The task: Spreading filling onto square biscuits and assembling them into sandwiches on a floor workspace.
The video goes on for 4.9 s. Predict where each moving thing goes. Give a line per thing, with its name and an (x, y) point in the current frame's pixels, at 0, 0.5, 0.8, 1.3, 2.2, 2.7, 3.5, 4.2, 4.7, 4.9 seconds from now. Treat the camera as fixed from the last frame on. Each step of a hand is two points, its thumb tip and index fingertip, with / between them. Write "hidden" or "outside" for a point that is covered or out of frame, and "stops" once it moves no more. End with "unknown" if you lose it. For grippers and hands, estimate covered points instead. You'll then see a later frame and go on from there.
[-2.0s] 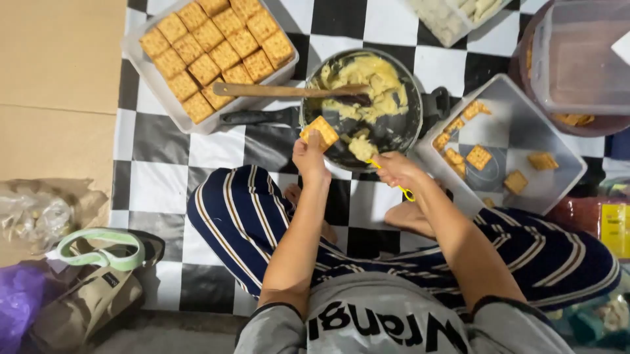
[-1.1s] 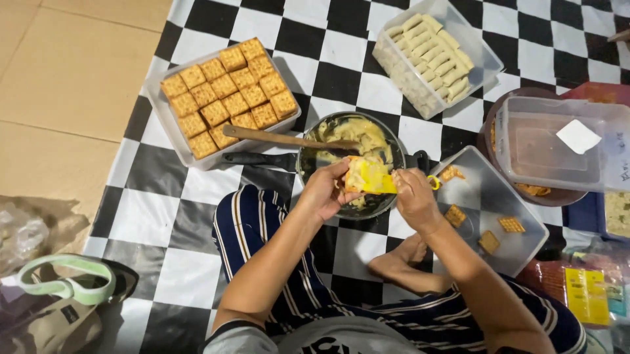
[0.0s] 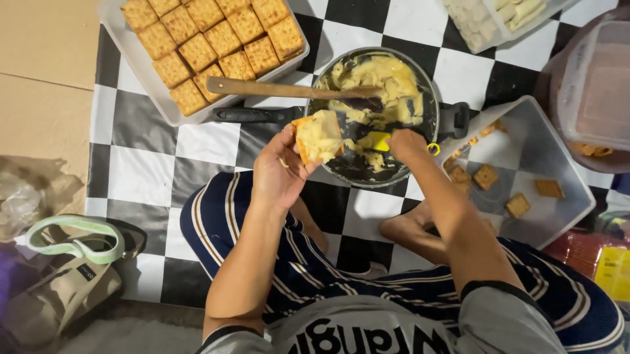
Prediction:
yellow silicone spatula: (384, 142) (343, 156) (352, 134) (378, 114) (388, 124) (395, 101) (375, 136) (375, 136) (375, 136) hidden
square biscuit: (318, 138) (314, 134) (305, 122) (338, 116) (335, 124) (334, 125) (342, 137) (363, 134) (365, 135) (369, 140)
square biscuit: (485, 177) (485, 177) (485, 177) (485, 177) (485, 177) (485, 177) (483, 172) (447, 128) (406, 165) (389, 166)
left hand: (288, 127)/(308, 127) (285, 126)/(303, 125) (278, 119)/(294, 118) (306, 104)/(329, 104) (317, 110)/(326, 116) (315, 110)/(326, 112) (315, 116)/(332, 121) (339, 114)/(359, 118) (333, 116)/(360, 119) (360, 126)/(371, 120)
right hand: (392, 145)/(397, 146) (345, 158)/(357, 163) (358, 139)/(357, 146) (394, 139)/(396, 128) (404, 165)/(408, 155) (396, 135)/(391, 130) (471, 175)/(483, 159) (453, 123)/(457, 117) (415, 149)/(419, 140) (398, 151)/(408, 140)

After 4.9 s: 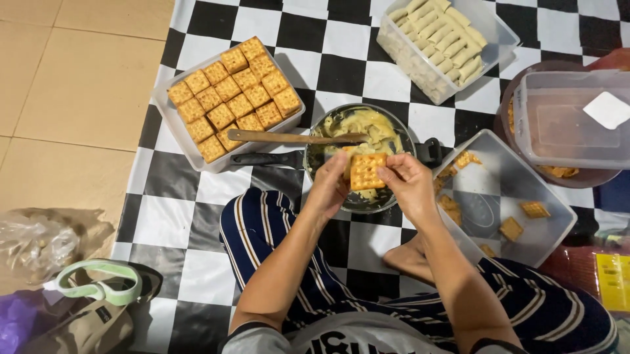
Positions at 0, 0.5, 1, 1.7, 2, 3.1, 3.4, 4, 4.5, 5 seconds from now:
yellow silicone spatula: hidden hidden hidden hidden hidden (371, 170) (401, 149) (397, 163) (372, 161) (375, 160)
square biscuit: (354, 163) (366, 163) (369, 167) (367, 173) (366, 174) (339, 155) (348, 157) (341, 156) (340, 161) (345, 161)
square biscuit: (368, 171) (369, 172) (372, 177) (367, 180) (366, 180) (339, 161) (351, 162) (342, 160) (341, 165) (347, 166)
left hand: (345, 151)/(355, 150) (377, 182)/(363, 152) (377, 188)/(363, 160) (373, 184)/(362, 164) (372, 184)/(362, 165) (348, 161)/(336, 158) (358, 168)/(345, 156) (352, 164)/(339, 156) (352, 167)/(343, 152) (354, 169)/(346, 154)
right hand: (377, 168)/(385, 160) (372, 191)/(381, 157) (371, 193)/(385, 162) (369, 184)/(378, 168) (367, 187)/(377, 170) (383, 185)/(388, 168) (407, 161)/(408, 159) (406, 184)/(412, 160) (374, 166)/(386, 168) (377, 166)/(392, 166)

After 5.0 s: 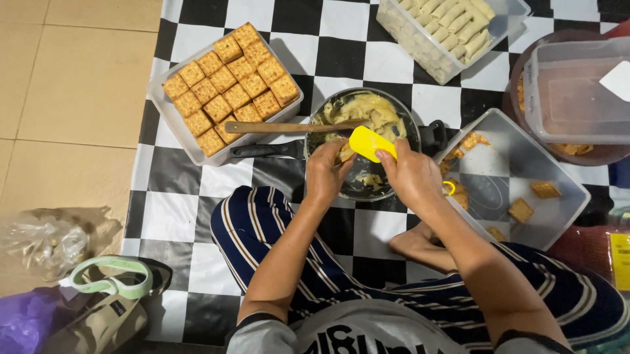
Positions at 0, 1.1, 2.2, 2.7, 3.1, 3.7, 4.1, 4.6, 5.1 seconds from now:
yellow silicone spatula: (377, 148) (381, 144) (386, 142) (403, 181) (427, 186) (386, 152) (406, 168) (423, 170) (381, 155)
left hand: (355, 158)/(346, 143) (355, 162)/(345, 135) (358, 159)/(349, 148) (348, 145)/(337, 143) (362, 154)/(353, 143) (365, 161)/(357, 147) (358, 151)/(349, 144) (362, 162)/(342, 145) (366, 162)/(357, 153)
right hand: (378, 154)/(394, 153) (379, 149)/(393, 155) (388, 149)/(402, 152) (405, 184)/(409, 195) (433, 190)/(442, 196) (386, 158)/(402, 161) (408, 169)/(414, 179) (425, 172)/(436, 179) (384, 159)/(396, 168)

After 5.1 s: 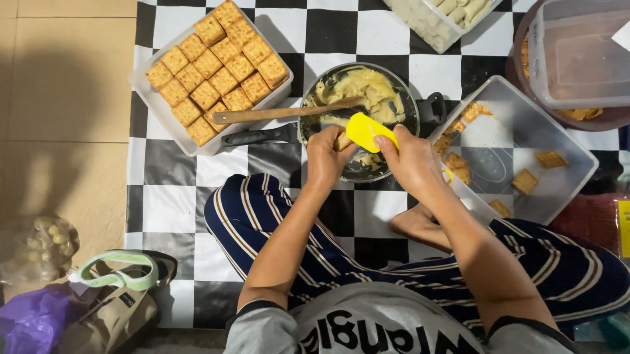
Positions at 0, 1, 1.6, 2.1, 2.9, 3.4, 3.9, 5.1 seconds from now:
yellow silicone spatula: (375, 135) (412, 143) (384, 134) (416, 162) (386, 131) (390, 129) (407, 139) (421, 147)
square biscuit: (343, 140) (349, 134) (351, 139) (339, 131) (350, 137) (353, 133) (353, 132) (345, 127)
square biscuit: (345, 144) (351, 138) (353, 143) (340, 135) (352, 140) (355, 137) (355, 136) (347, 131)
left hand: (360, 143)/(351, 134) (358, 144)/(346, 129) (361, 148)/(353, 134) (351, 140)/(332, 127) (366, 144)/(357, 126) (361, 140)/(350, 124) (360, 141)/(348, 126) (352, 135)/(340, 124)
right hand: (379, 139)/(392, 148) (416, 144)/(427, 151) (385, 139)/(396, 144) (420, 167)/(428, 175) (387, 135)/(398, 144) (395, 132)/(409, 140) (412, 142)/(419, 151) (423, 149)/(436, 162)

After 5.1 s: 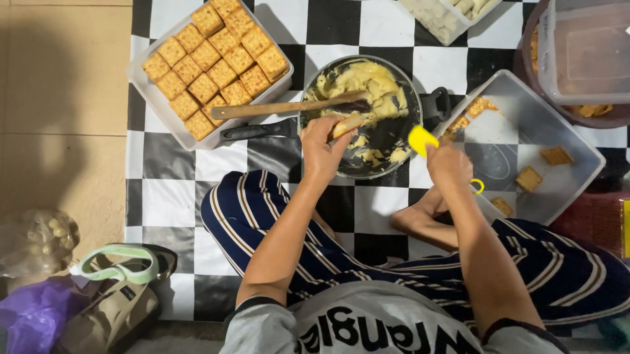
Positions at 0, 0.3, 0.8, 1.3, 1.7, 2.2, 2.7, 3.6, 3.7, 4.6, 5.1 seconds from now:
yellow silicone spatula: (424, 144) (386, 128) (400, 134) (430, 151) (379, 130) (382, 131) (412, 147) (372, 130) (374, 129) (417, 131) (381, 130)
left hand: (353, 133)/(342, 121) (356, 138)/(347, 126) (365, 134)/(352, 122) (358, 139)/(339, 118) (362, 140)/(354, 124) (363, 143)/(353, 127) (353, 126)/(338, 119) (354, 137)/(345, 127) (358, 137)/(347, 127) stops
right hand: (427, 146)/(439, 160) (386, 131)/(400, 137) (403, 138)/(414, 144) (433, 151)/(446, 162) (383, 135)/(395, 140) (388, 136)/(402, 141) (417, 149)/(423, 158) (377, 133)/(394, 139) (380, 131)/(394, 138) (418, 138)/(431, 144) (385, 134)/(399, 142)

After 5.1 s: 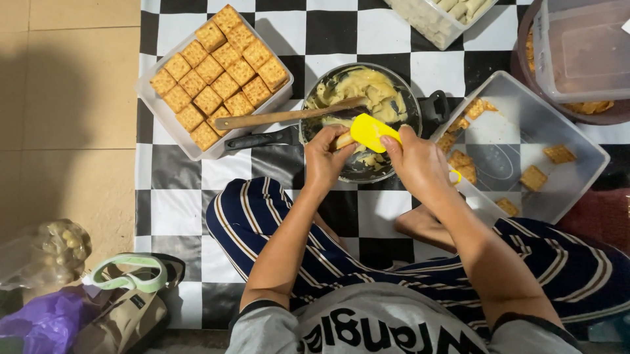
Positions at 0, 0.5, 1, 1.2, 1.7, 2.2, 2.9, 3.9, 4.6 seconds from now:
yellow silicone spatula: (378, 135) (414, 148) (422, 136) (379, 129) (409, 141) (409, 134) (407, 135) (493, 113) outside
square biscuit: (344, 140) (342, 130) (338, 127) (340, 132) (327, 123) (339, 133) (347, 138) (222, 50) (250, 31)
square biscuit: (345, 144) (343, 136) (340, 132) (342, 136) (329, 128) (339, 139) (349, 141) (221, 48) (251, 29)
left hand: (358, 145)/(348, 129) (346, 136)/(336, 122) (347, 136)/(333, 124) (346, 139)/(336, 127) (339, 126)/(325, 117) (355, 146)/(339, 125) (351, 143)/(342, 131) (220, 54)/(214, 64) (417, 54)/(396, 20)
right hand: (382, 138)/(397, 146) (418, 149)/(426, 161) (428, 139)/(441, 144) (378, 134)/(393, 138) (410, 142)/(423, 149) (413, 138)/(422, 147) (411, 135)/(424, 135) (503, 124)/(515, 130) outside

